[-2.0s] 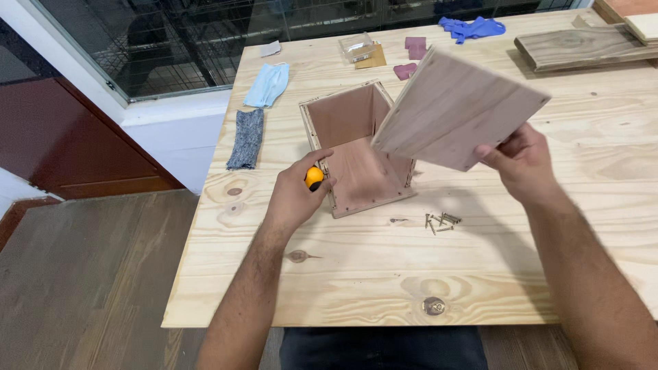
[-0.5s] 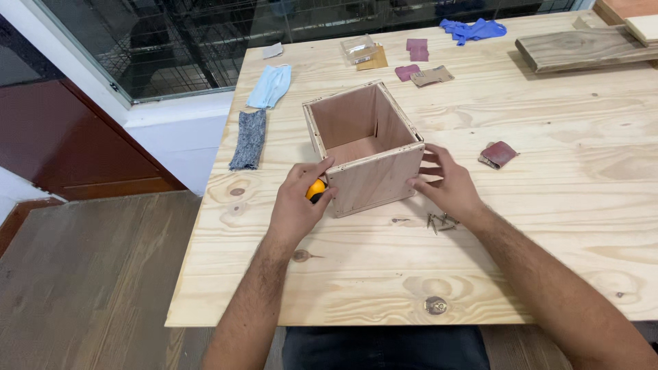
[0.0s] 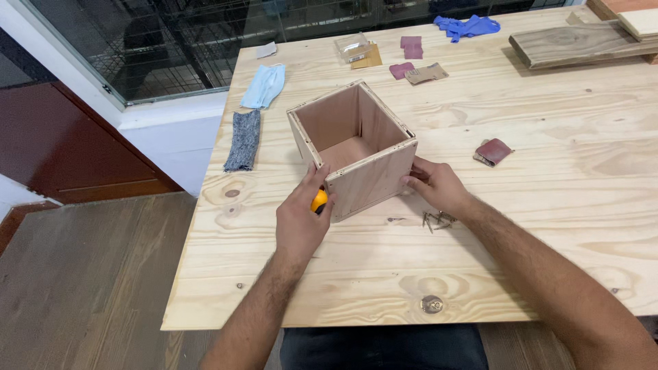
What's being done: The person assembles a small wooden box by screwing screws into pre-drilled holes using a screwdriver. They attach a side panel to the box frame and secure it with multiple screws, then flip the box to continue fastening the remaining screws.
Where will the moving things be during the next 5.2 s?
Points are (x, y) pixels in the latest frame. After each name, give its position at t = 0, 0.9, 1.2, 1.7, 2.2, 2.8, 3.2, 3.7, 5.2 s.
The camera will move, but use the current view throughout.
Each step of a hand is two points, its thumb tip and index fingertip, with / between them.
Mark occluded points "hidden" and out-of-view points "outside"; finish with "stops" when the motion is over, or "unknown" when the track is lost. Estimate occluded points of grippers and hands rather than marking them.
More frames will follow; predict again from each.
open plywood box: (350, 142) (335, 148) (334, 149) (334, 149) (330, 149) (333, 148) (337, 149) stops
plywood side panel: (371, 182) (366, 185) (365, 185) (371, 182) (382, 166) (385, 160) (390, 155) (395, 151) (393, 151)
yellow and black screwdriver: (319, 201) (313, 210) (308, 205) (318, 189) (355, 185) (362, 185) (377, 180) (385, 177) (382, 177)
left hand: (332, 196)/(327, 166) (336, 207)/(326, 178) (333, 212)/(329, 178) (331, 200)/(348, 175) (357, 192)/(374, 179) (361, 191)/(380, 178) (370, 189)/(379, 180) (375, 185)/(390, 174) (370, 190)/(394, 167)
right hand: (404, 178)/(401, 155) (397, 178)/(397, 154) (395, 178)/(396, 157) (397, 171)/(393, 159) (390, 155)/(383, 141) (428, 224)/(424, 219) (420, 224)/(421, 217) (419, 212)/(421, 203) (405, 164)/(394, 189)

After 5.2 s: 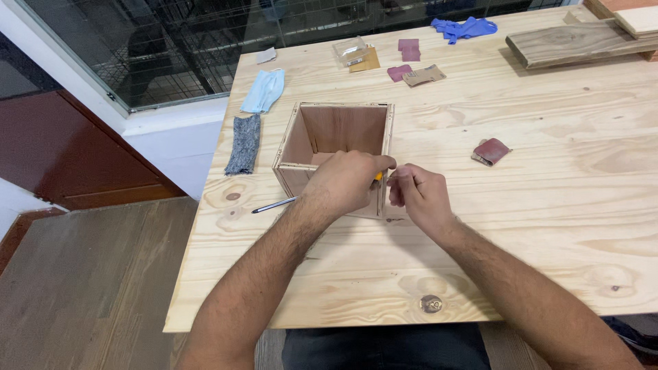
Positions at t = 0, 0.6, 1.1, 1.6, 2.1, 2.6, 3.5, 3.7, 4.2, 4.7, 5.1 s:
open plywood box: (334, 149) (334, 149) (336, 148) (334, 149) (327, 139) (363, 170) (357, 178) stops
plywood side panel: (388, 151) (387, 151) (389, 150) (387, 151) (381, 141) (360, 108) (345, 124) (345, 125) (341, 121) stops
yellow and black screwdriver: (377, 177) (377, 178) (378, 176) (376, 179) (353, 161) (306, 162) (294, 195) (295, 193) (301, 187) stops
brass screw: (393, 171) (391, 168) (394, 169) (350, 164) (308, 159) stops
brass screw: hidden hidden hidden hidden hidden (411, 207) hidden hidden (356, 149) hidden hidden
left hand: (366, 190)/(389, 167) (366, 190)/(389, 167) (365, 191)/(391, 166) (367, 190)/(386, 167) (359, 170)/(375, 141) (332, 151)/(320, 124) (317, 181)/(298, 150) (316, 179)/(300, 152) (322, 172)/(305, 146) stops
right hand: (400, 164)/(390, 190) (392, 175)/(397, 189) (395, 169)/(396, 197) (406, 164)/(395, 188) (386, 175)/(391, 165) (407, 138)/(400, 116) (413, 210)/(413, 206) (416, 200)/(414, 194) (365, 146)/(357, 137) (356, 153)/(358, 147) (351, 151)/(358, 144)

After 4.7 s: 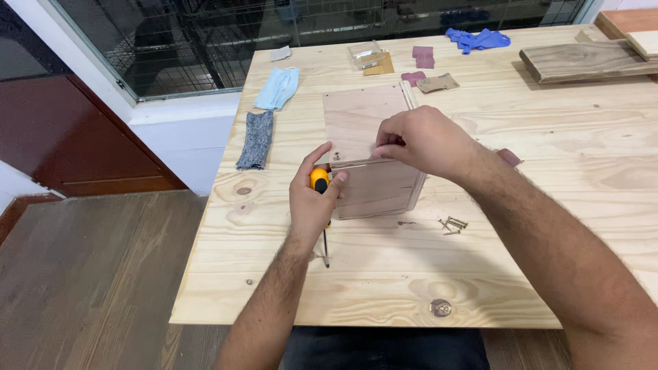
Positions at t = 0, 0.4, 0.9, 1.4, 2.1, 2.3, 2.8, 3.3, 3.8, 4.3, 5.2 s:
open plywood box: (376, 178) (377, 178) (374, 179) (379, 211) (376, 177) stops
plywood side panel: (365, 122) (366, 122) (364, 123) (375, 145) (367, 115) (369, 119) stops
yellow and black screwdriver: (321, 185) (321, 185) (319, 186) (319, 219) (316, 181) stops
brass screw: hidden hidden hidden hidden hidden hidden hidden hidden hidden (457, 203) (420, 145)
left hand: (343, 172)/(327, 146) (344, 173)/(326, 146) (343, 174)/(327, 146) (345, 209)/(327, 177) (340, 170)/(323, 140) (341, 174)/(325, 144) stops
right hand: (379, 154)/(382, 148) (375, 151)/(382, 145) (371, 151)/(381, 148) (385, 194)/(396, 185) (376, 147)/(386, 146) (377, 149)/(382, 150) (377, 150)/(381, 153) (374, 148)/(387, 155) (452, 223)/(447, 217) (446, 209)/(443, 203) (424, 146)/(417, 139)

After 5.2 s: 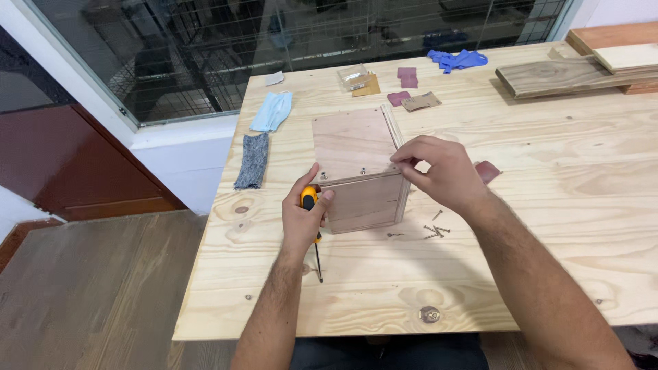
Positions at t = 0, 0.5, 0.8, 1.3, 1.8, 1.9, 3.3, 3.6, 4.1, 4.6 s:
plywood side panel: (355, 143) (355, 143) (354, 142) (354, 142) (353, 142) (353, 143) (355, 140) (351, 137) (348, 133) (341, 137)
yellow and black screwdriver: (309, 201) (309, 201) (309, 200) (310, 200) (309, 200) (309, 200) (438, 85) (423, 93) (415, 91) (407, 80)
left hand: (329, 191)/(314, 167) (330, 191)/(315, 165) (330, 190)/(314, 165) (330, 190)/(314, 165) (329, 191)/(314, 165) (330, 191)/(314, 165) (382, 189)/(381, 166) (371, 178)/(376, 165) (367, 171)/(371, 159) (386, 132)/(382, 70)
right hand: (400, 164)/(392, 159) (395, 166)/(395, 157) (390, 164)/(400, 162) (392, 163)/(399, 163) (386, 162)/(403, 166) (387, 162)/(402, 164) (438, 55)/(454, 29) (418, 67)/(434, 31) (408, 63)/(426, 25) (386, 43)/(422, 36)

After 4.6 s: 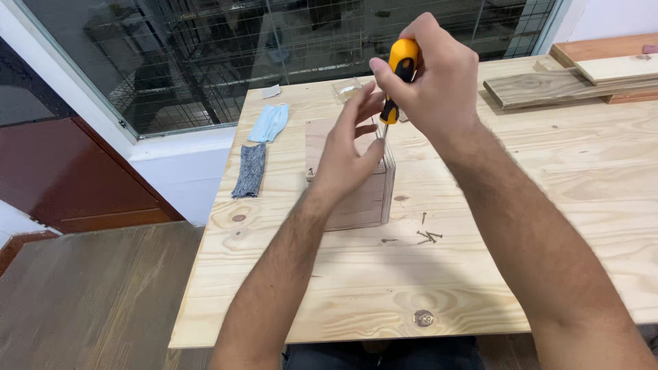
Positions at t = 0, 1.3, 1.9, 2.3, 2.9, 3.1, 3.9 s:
yellow and black screwdriver: (395, 92) (398, 95) (384, 93) (377, 90) (394, 87) (388, 84) (384, 86)
left hand: (377, 141)/(372, 83) (415, 116)/(397, 91) (408, 103)/(393, 108) (407, 102)/(394, 106) (403, 106)/(401, 99) (401, 102)/(400, 97) (401, 105)/(397, 107)
right hand: (374, 59)/(407, 53) (373, 60)/(396, 61) (384, 66)/(364, 46) (370, 69)/(364, 54) (376, 74)/(395, 51) (375, 76)/(373, 41) (357, 73)/(378, 57)

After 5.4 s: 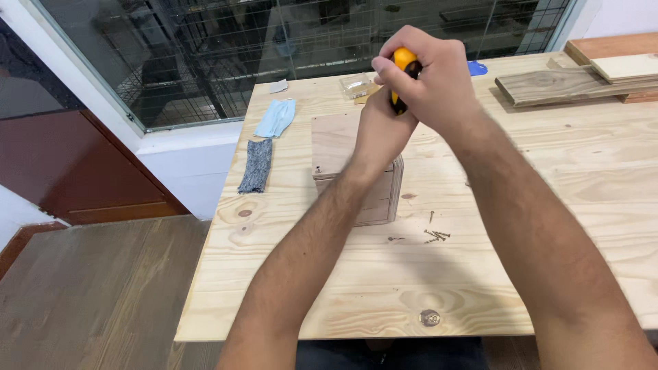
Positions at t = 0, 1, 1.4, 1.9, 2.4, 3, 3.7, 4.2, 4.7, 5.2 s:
yellow and black screwdriver: (401, 88) (395, 99) (395, 96) (391, 99) (394, 90) (374, 90) (373, 92) (373, 94) (370, 97) (377, 97)
left hand: (414, 105)/(415, 104) (353, 182)/(306, 141) (353, 181)/(308, 142) (351, 180)/(306, 142) (354, 180)/(309, 144) stops
right hand: (377, 61)/(384, 67) (384, 29)/(392, 63) (383, 41)/(372, 60) (381, 40)/(380, 69) (392, 25)/(391, 37) (378, 13)/(373, 38) (384, 12)/(370, 37) (383, 14)/(371, 39) (357, 34)/(361, 44) (364, 46)/(382, 51)

